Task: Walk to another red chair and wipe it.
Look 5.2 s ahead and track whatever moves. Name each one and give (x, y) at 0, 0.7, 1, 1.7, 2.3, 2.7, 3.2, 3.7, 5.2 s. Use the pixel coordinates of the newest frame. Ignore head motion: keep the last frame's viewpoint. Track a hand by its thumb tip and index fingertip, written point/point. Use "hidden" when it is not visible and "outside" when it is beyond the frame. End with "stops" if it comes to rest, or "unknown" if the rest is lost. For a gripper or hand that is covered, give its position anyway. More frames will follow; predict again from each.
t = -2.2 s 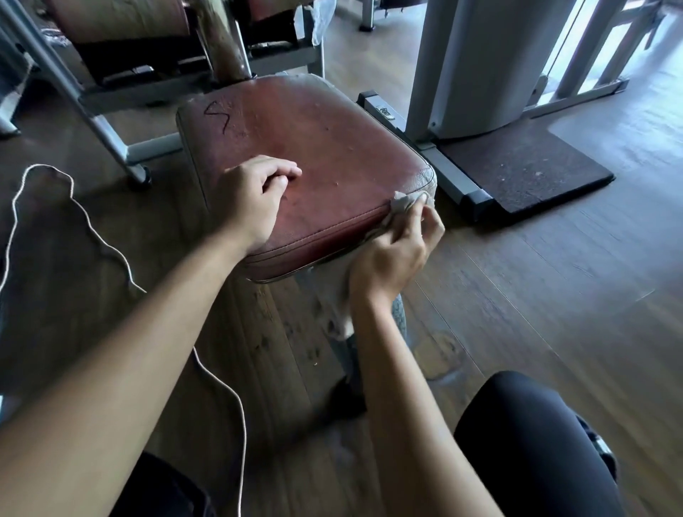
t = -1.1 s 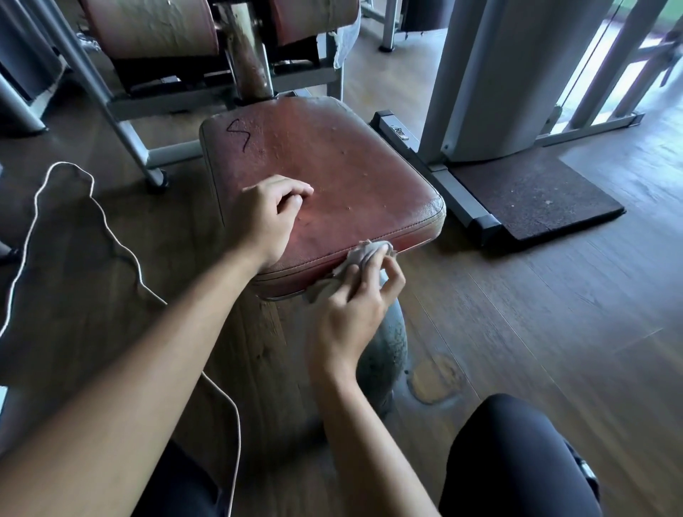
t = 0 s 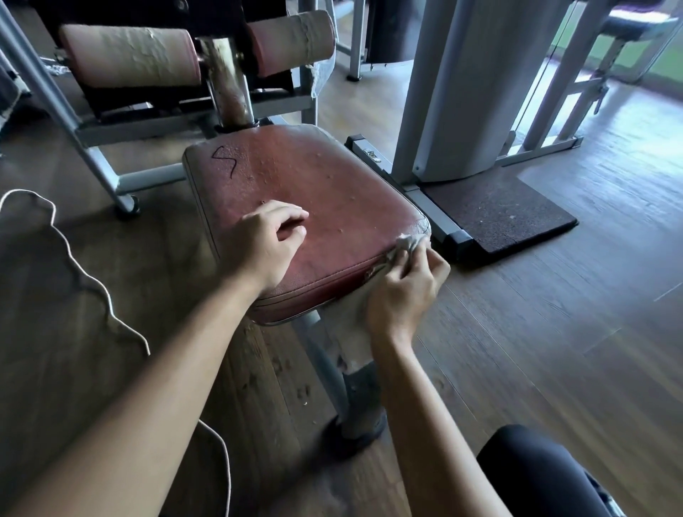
white cleaning cloth: (393, 256) (401, 300) (410, 195) (379, 190) (420, 177) (450, 197) (463, 194) (434, 206) (434, 250)
left hand: (298, 226)/(307, 215) (311, 217)/(314, 210) (335, 200)/(317, 187) (320, 199)/(308, 182) (319, 202)/(309, 182) (316, 203)/(311, 184) (319, 202)/(310, 182) (334, 200)/(319, 190) (360, 211)/(334, 201)
right hand: (405, 248)/(418, 233) (441, 215)/(439, 209) (403, 145)/(395, 149) (372, 181)/(355, 162) (405, 138)/(396, 151) (431, 163)/(424, 171) (441, 159)/(428, 160) (415, 169)/(401, 172) (424, 200)/(410, 207)

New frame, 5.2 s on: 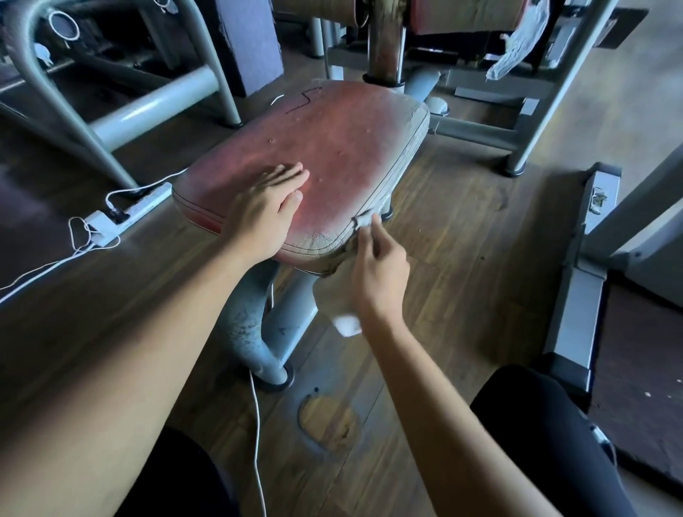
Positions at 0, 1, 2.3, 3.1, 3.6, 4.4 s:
white cleaning cloth: (339, 286) (335, 305) (392, 213) (386, 230) (375, 224) (408, 196)
left hand: (295, 190)/(304, 172) (299, 195)/(306, 171) (322, 169)/(325, 153) stops
right hand: (370, 231)/(371, 232) (361, 229)/(362, 225) (411, 165)/(402, 169) (408, 165)/(406, 179) (389, 187)/(385, 184) (428, 160)/(434, 149)

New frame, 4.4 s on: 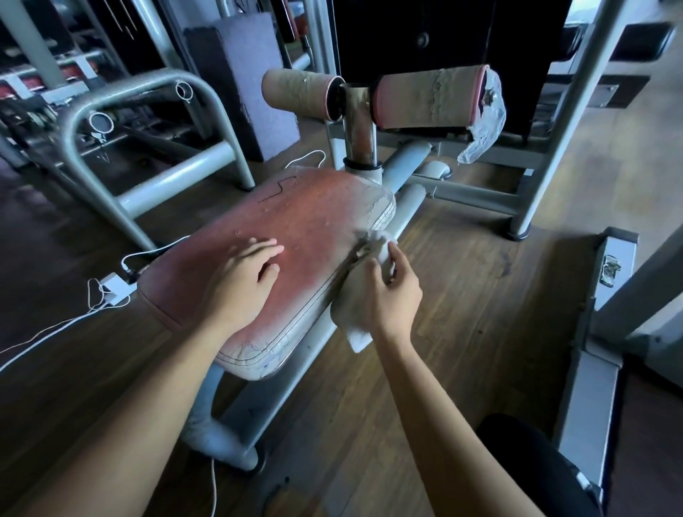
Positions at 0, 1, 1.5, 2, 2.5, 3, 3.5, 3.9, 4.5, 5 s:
white cleaning cloth: (356, 293) (366, 276) (383, 254) (370, 280) (379, 287) (362, 236) (304, 190) (265, 184) (252, 204) (276, 187)
left hand: (273, 264)/(282, 247) (316, 241)/(323, 220) unknown
right hand: (374, 259)/(384, 245) (386, 223)/(379, 227) (393, 208)/(383, 208) (385, 220)/(380, 214) (387, 231)/(379, 240) (359, 196)/(364, 181) (306, 203)/(307, 186) (259, 195)/(260, 191) (246, 205)/(243, 206) (271, 200)/(261, 198)

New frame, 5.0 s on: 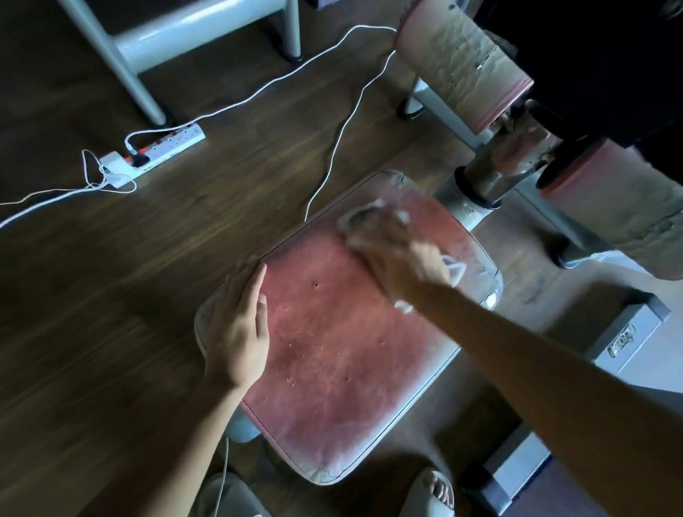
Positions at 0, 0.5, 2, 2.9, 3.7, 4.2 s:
white cleaning cloth: (376, 229) (392, 217) (496, 279) (494, 290) (473, 265) (478, 268)
left hand: (255, 292)/(256, 264) (293, 266)/(285, 244) (381, 231)/(368, 200) (382, 231)/(370, 200) (363, 226)/(363, 196) (370, 227)/(365, 195)
right hand: (364, 247)/(352, 236) (379, 211)/(371, 198) (472, 223)/(458, 219) (481, 235)/(468, 238) (454, 203)/(448, 210) (466, 219)/(455, 217)

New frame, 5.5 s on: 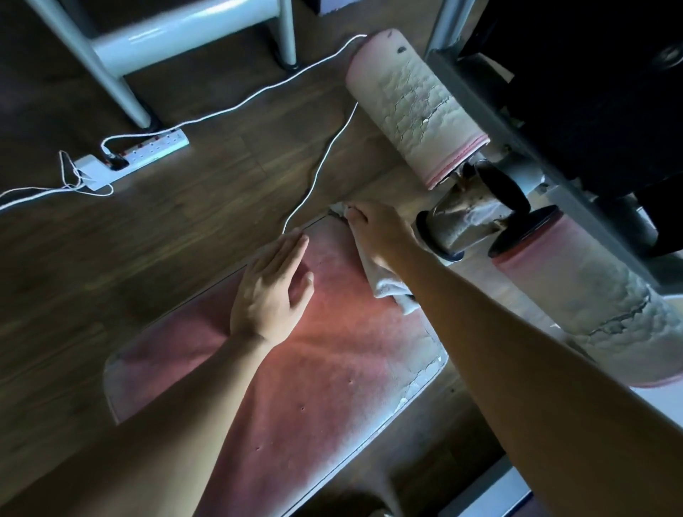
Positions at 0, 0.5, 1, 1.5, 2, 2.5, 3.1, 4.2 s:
white cleaning cloth: (378, 272) (383, 268) (384, 277) (382, 280) (401, 324) (321, 396) (289, 415) (222, 458)
left hand: (305, 268)/(299, 235) (310, 270)/(299, 233) (310, 271)/(300, 233) (308, 272)/(301, 233) (311, 273)/(303, 234) (270, 320)/(297, 294) (222, 332)/(251, 324) (196, 373)/(233, 343)
right hand: (350, 209)/(344, 208) (348, 209)/(343, 205) (357, 211)/(352, 212) (357, 211)/(350, 209) (401, 255)/(397, 246) (298, 400)/(321, 379) (262, 421)/(287, 397) (202, 461)/(243, 440)

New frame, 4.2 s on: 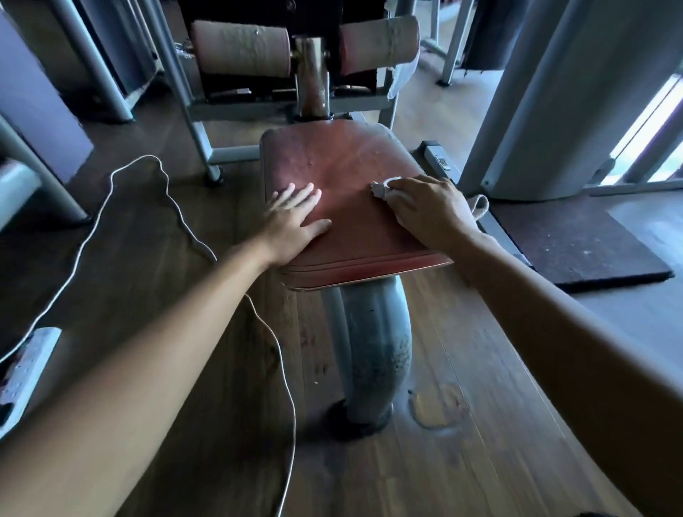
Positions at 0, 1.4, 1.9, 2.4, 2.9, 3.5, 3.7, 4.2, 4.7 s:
white cleaning cloth: (393, 192) (279, 296) (271, 313) (264, 312) (268, 305) (327, 290) (300, 309) (384, 287) (376, 276)
left hand: (326, 216)/(318, 186) (314, 211)/(317, 190) (313, 214)/(317, 192) (313, 213)/(318, 192) (312, 213)/(317, 194) (309, 211)/(318, 194) stops
right hand: (390, 194)/(386, 184) (302, 280)/(339, 266) (305, 278)/(339, 260) (309, 274)/(344, 257) (303, 278)/(336, 248) (344, 272)/(349, 277) (349, 276)/(351, 281) (436, 257)/(436, 259) (427, 255)/(427, 259)

